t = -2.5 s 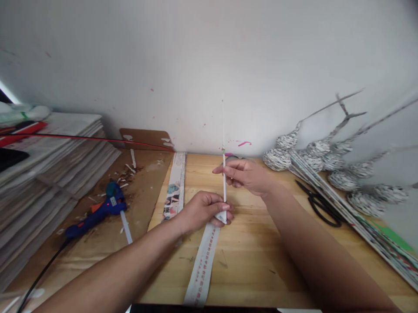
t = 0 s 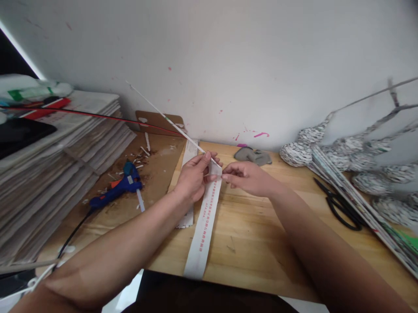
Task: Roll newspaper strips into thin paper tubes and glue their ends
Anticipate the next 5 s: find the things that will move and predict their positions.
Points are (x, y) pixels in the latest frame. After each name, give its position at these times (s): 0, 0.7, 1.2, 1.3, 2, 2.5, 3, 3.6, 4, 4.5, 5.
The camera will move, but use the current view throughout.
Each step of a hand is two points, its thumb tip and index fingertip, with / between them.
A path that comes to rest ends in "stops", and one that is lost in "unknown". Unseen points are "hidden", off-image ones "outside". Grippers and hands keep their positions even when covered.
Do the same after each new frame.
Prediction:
newspaper strip rolled into a thin tube: (212, 163) (217, 168) (233, 178) (233, 178) (235, 172) (232, 167) (232, 165) (237, 160) (241, 161) (250, 162) (245, 154)
left hand: (212, 153)/(215, 155) (220, 160)/(224, 162) (243, 187)/(242, 191) (244, 189)/(243, 193) (244, 190)/(244, 196) (241, 187)/(242, 192) (241, 186)/(242, 192) (244, 193)/(245, 198) (247, 199)/(247, 206) (249, 204)/(247, 211) (248, 200)/(248, 206)
right hand: (222, 176)/(225, 181) (230, 165)/(233, 170) (231, 165)/(224, 172) (231, 165)/(224, 172) (233, 164)/(230, 169) (245, 159)/(250, 153) (246, 154)/(247, 154) (236, 157)/(234, 160) (244, 148)/(239, 153) (250, 148)/(250, 156) (243, 154)/(240, 160)

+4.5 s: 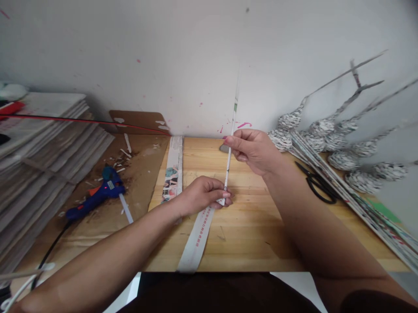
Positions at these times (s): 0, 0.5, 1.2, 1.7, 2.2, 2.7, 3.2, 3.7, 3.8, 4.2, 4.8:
newspaper strip rolled into a thin tube: (230, 152) (225, 145) (222, 140) (223, 134) (221, 130) (221, 126) (220, 118) (221, 113) (220, 112) (228, 109) (230, 105)
left hand: (233, 193)/(233, 200) (231, 189)/(233, 195) (230, 188)/(232, 191) stops
right hand: (226, 138)/(230, 146) (221, 145)/(220, 151) (217, 157)/(220, 161) (217, 154)/(222, 158) (217, 158)/(221, 161) (216, 157)/(222, 160) (217, 160)/(224, 162) (218, 155)/(222, 159) (218, 156)/(218, 161) (221, 162)/(225, 162) (221, 159)/(225, 162)

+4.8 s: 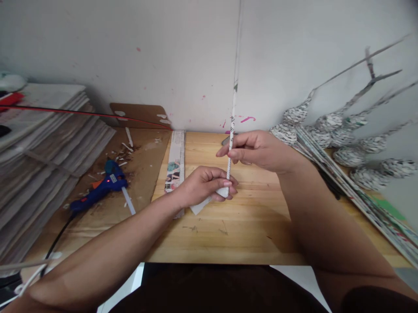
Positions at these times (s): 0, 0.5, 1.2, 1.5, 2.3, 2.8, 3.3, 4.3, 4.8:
newspaper strip rolled into a thin tube: (235, 96) (241, 94) (250, 90) (248, 89) (248, 65) (302, 108) (334, 120) (321, 149) (320, 151)
left hand: (233, 182)/(236, 186) (233, 183)/(237, 186) (232, 182)/(235, 181) (233, 184)/(237, 184) (225, 174)/(224, 155) (224, 176)/(227, 165) (239, 148)/(247, 133) (230, 124)/(227, 135) (221, 172)/(221, 172)
right hand: (225, 153)/(228, 156) (225, 152)/(233, 153) (227, 153)/(229, 153) (231, 156)/(226, 157) (220, 167)/(221, 159) (228, 174)/(226, 177) (236, 172)/(235, 172) (239, 169)/(237, 170) (232, 152)/(232, 153)

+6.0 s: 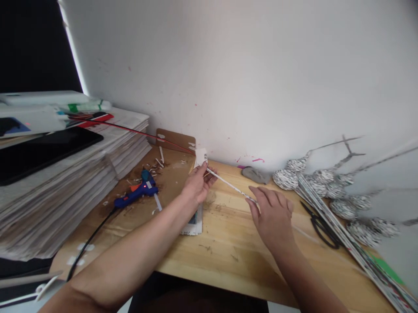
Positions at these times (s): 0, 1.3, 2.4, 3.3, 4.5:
newspaper strip rolled into a thin tube: (256, 203) (246, 242) (240, 245) (239, 243) (236, 228)
left hand: (205, 164)/(206, 166) (197, 159)/(202, 165) (200, 162)/(205, 168) (200, 162)/(205, 169) (200, 159)/(205, 167)
right hand: (250, 199)/(250, 189) (224, 203)/(224, 217) (216, 196)/(215, 211) (212, 195)/(212, 205) (215, 204)/(216, 215)

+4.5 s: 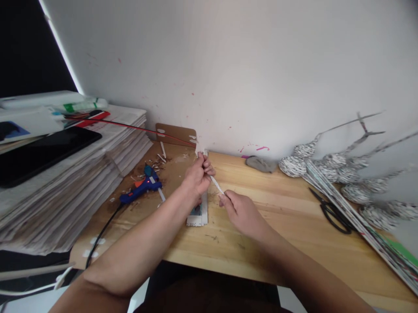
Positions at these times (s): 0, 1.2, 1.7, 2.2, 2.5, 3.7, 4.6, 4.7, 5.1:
newspaper strip rolled into a thin tube: (242, 217) (223, 192) (246, 228) (250, 228) (251, 222) (253, 222) (259, 211) (258, 212) (237, 218)
left hand: (201, 150)/(206, 159) (201, 156)/(206, 160) (205, 157)/(209, 160) (208, 157)/(212, 160) (214, 157)/(217, 158) (214, 157)/(220, 158) (213, 157)/(217, 159) (212, 160)/(218, 161) (196, 183)/(202, 180)
right hand: (219, 195)/(221, 205) (215, 189)/(219, 197) (216, 181)/(215, 193) (219, 184)/(221, 193) (225, 181)/(223, 193) (224, 177)/(223, 188) (233, 185)/(231, 197) (231, 188)/(231, 197) (219, 203)/(219, 213)

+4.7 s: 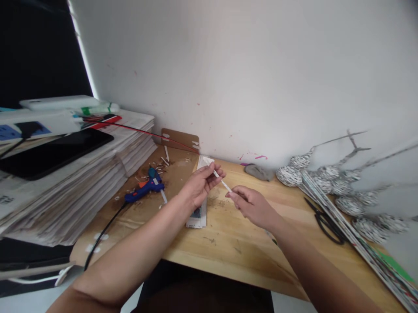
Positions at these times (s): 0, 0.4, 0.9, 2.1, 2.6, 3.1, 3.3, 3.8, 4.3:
newspaper strip rolled into a thin tube: (255, 217) (235, 222) (239, 245) (206, 265) (196, 267) (169, 273) (166, 271) (164, 267) (160, 266)
blue hot glue gun: (148, 187) (148, 187) (148, 187) (148, 187) (148, 187) (143, 184) (150, 181) (165, 159) (172, 179)
left hand: (213, 166)/(219, 168) (198, 186)/(203, 184) (191, 198)/(196, 199) (172, 216)/(177, 213) (153, 222)/(155, 222) (121, 228)/(122, 227) (115, 225)/(116, 223) (110, 219)/(110, 216) (113, 213)/(116, 207)
right hand: (230, 193)/(230, 201) (218, 207)/(218, 216) (204, 213)/(207, 230) (171, 209)/(171, 213) (156, 202)/(155, 208) (130, 189)/(135, 191) (135, 183)/(141, 186) (142, 184)/(152, 180) (158, 209)/(166, 199)

